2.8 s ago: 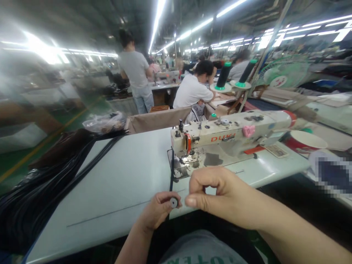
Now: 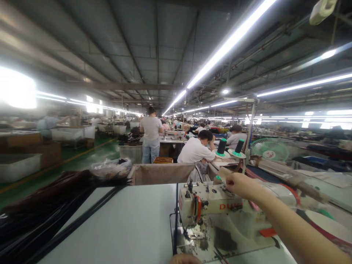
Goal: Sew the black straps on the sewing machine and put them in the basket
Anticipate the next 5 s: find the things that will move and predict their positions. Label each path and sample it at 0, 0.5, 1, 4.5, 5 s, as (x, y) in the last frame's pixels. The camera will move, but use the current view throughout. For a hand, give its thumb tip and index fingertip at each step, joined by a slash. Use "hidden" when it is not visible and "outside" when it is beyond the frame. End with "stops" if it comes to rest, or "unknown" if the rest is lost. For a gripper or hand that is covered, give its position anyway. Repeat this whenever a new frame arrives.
pink thread snips: (221, 256) (221, 256) (221, 256) (254, 209) (239, 194)
right hand: (231, 184)/(230, 188) (232, 182)/(231, 186) (238, 188)/(237, 189) (250, 210)/(249, 213) (236, 198)/(240, 202)

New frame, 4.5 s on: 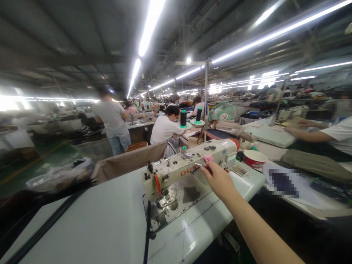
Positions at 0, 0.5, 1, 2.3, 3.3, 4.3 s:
round metal bobbin: hidden hidden outside (140, 219) outside outside
pink thread snips: (202, 166) (192, 158) (187, 190) hidden hidden hidden
right hand: (203, 167)/(204, 169) (194, 161)/(198, 163) (185, 192)/(191, 197) (168, 239)/(169, 248) outside outside

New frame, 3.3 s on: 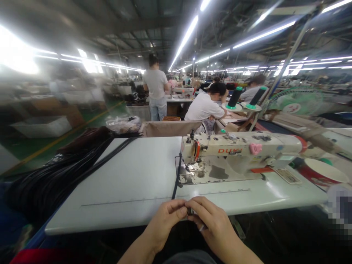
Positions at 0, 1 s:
round metal bobbin: (190, 211) (177, 238)
left hand: (189, 209)/(194, 205) (173, 235)/(178, 245)
right hand: (194, 213)/(185, 204) (181, 250)/(171, 231)

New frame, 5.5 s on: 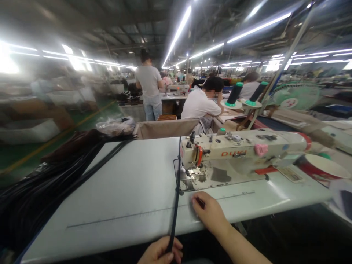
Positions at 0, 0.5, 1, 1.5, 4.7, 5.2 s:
left hand: (177, 256)/(181, 249) (173, 214)/(175, 209) (183, 182)/(180, 181) (182, 165)/(179, 169) (178, 179)/(177, 185) (176, 180)/(175, 187)
right hand: (194, 199)/(192, 203) (180, 238)/(182, 239) (188, 256)/(185, 258) (205, 261)/(196, 263) unknown

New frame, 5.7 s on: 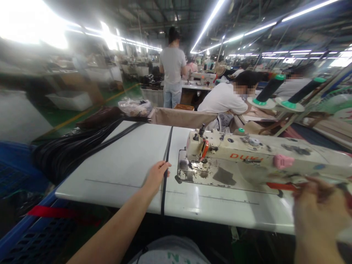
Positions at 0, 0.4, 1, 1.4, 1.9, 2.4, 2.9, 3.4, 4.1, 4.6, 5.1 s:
black strap: (166, 175) (168, 177) (168, 178) (166, 176) (157, 171) (159, 171) (170, 173) (174, 173) (174, 174) (171, 176) (171, 176)
pink thread snips: hidden (226, 197) (195, 187) (190, 178) (191, 170) (184, 181) (184, 185) (180, 185) (179, 186) (179, 192) (178, 194)
left hand: (169, 163)/(170, 167) (173, 193)/(170, 187) (174, 195)/(171, 193) (170, 191)/(168, 188) (156, 183)/(157, 177) (161, 179)/(164, 176) (172, 185)/(174, 179) (175, 187)/(178, 185) (172, 194)/(171, 188) (170, 190)/(168, 193) (173, 195)/(172, 195)
right hand: (287, 182)/(284, 176) (221, 197)/(220, 192) (194, 186)/(195, 188) (191, 181)/(194, 182) (190, 174)/(194, 177) (185, 182)/(185, 184) (185, 186)/(185, 187) (181, 187)/(181, 188) (176, 187)/(177, 190) (178, 190)/(179, 193) (178, 194)/(178, 194)

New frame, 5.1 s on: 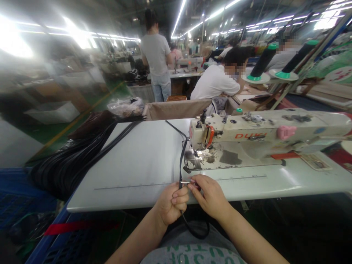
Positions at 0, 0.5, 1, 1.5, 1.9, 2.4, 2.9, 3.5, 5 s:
black strap: (180, 169) (183, 169) (190, 170) (185, 168) (188, 168) (185, 166) (198, 163) (197, 161) (197, 160)
pink thread snips: (191, 184) (197, 180) (198, 180) (197, 182) (196, 181) (201, 198) (212, 183) (210, 183) hidden
left hand: (186, 186)/(185, 186) (187, 184)/(188, 180) (185, 179)/(186, 179) (184, 178)/(185, 171) (190, 182)/(186, 170) (187, 171)/(187, 169) (195, 199)/(201, 182) (196, 175)/(193, 158) (194, 165)/(195, 155)
right hand: (191, 184)/(190, 184) (190, 180)/(192, 182) (192, 181)/(190, 183) (195, 180)/(199, 186) (195, 179)/(199, 186) (192, 193)/(194, 201) (206, 182)/(203, 176) (204, 179)/(201, 167) (200, 174)/(199, 165)

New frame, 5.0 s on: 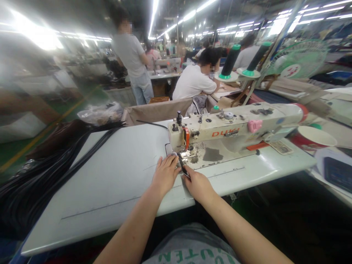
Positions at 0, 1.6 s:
left hand: (178, 167)/(179, 157) (170, 154)/(171, 149)

